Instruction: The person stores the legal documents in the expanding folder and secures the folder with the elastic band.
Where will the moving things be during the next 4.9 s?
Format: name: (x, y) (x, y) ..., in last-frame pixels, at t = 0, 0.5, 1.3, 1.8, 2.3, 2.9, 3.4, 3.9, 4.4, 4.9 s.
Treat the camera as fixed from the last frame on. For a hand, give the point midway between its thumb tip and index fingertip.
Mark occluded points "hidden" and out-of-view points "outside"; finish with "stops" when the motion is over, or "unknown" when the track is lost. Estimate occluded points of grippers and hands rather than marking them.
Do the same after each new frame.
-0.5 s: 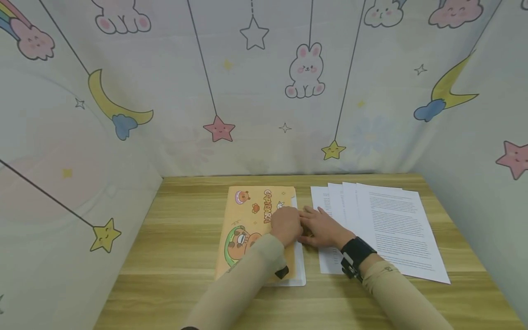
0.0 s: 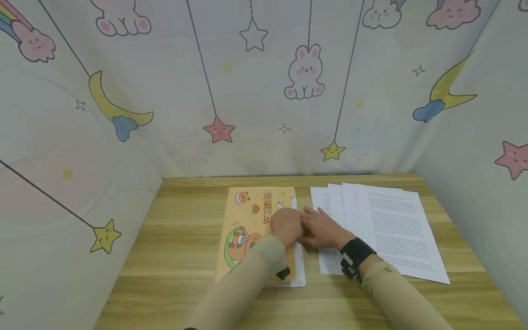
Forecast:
left hand: (291, 223) (290, 223) (285, 218) (278, 214) (276, 210) (268, 202) (261, 198) (257, 197) stops

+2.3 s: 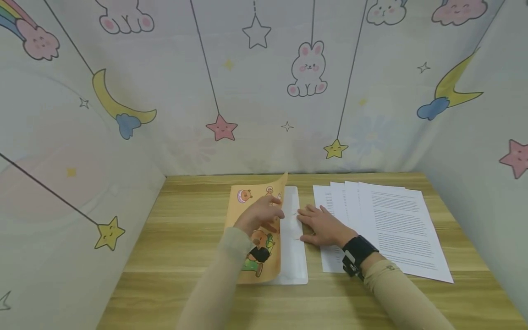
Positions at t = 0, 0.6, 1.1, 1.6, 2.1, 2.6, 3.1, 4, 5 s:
left hand: (278, 208) (271, 200) (263, 196) (260, 195) stops

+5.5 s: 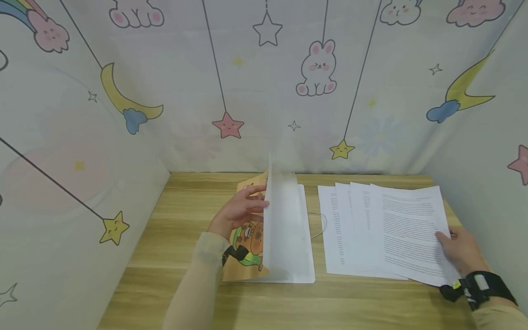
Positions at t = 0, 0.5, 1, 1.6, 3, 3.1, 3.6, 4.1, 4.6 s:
printed white paper sheet: (412, 232) (413, 225) (412, 219) (402, 214) (365, 201) (362, 201) (350, 200) (337, 202) (326, 206)
right hand: (438, 230) (441, 229) (437, 226) (427, 218) (385, 197) (382, 196) (370, 193) (357, 194) (347, 197)

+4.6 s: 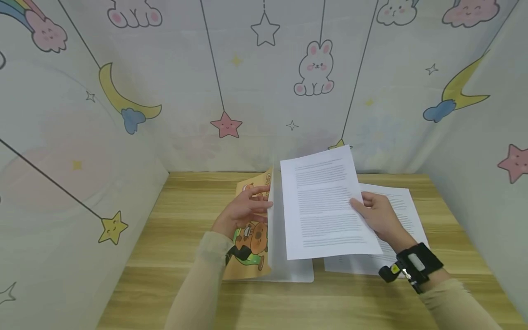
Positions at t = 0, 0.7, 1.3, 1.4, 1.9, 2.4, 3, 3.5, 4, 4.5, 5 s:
printed white paper sheet: (324, 205) (317, 211) (309, 212) (309, 212) (308, 212) (304, 214) (298, 213) (293, 214) stops
right hand: (344, 196) (336, 199) (328, 200) (327, 199) (326, 199) (325, 202) (318, 204) (310, 206) (309, 206) stops

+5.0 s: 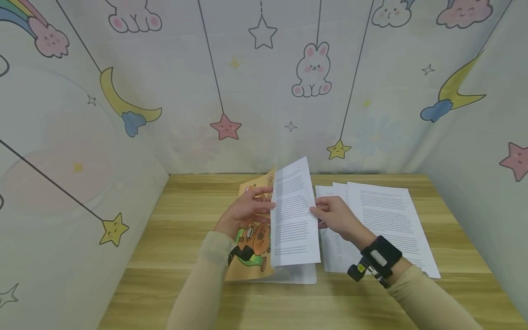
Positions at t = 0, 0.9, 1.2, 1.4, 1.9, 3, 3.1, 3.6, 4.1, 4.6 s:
right hand: (304, 207) (303, 207) (299, 208) (297, 210) (291, 211) (288, 210) (288, 211) (286, 211) stops

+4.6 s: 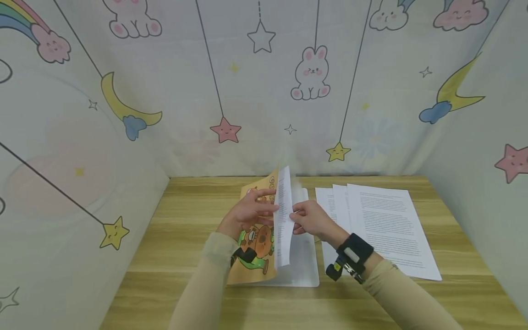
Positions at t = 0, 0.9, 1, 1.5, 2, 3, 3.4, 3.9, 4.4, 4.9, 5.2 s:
right hand: (284, 214) (284, 214) (285, 215) (285, 215) (282, 215) (287, 208) (289, 208) (301, 205) (323, 210) (369, 216) (395, 222)

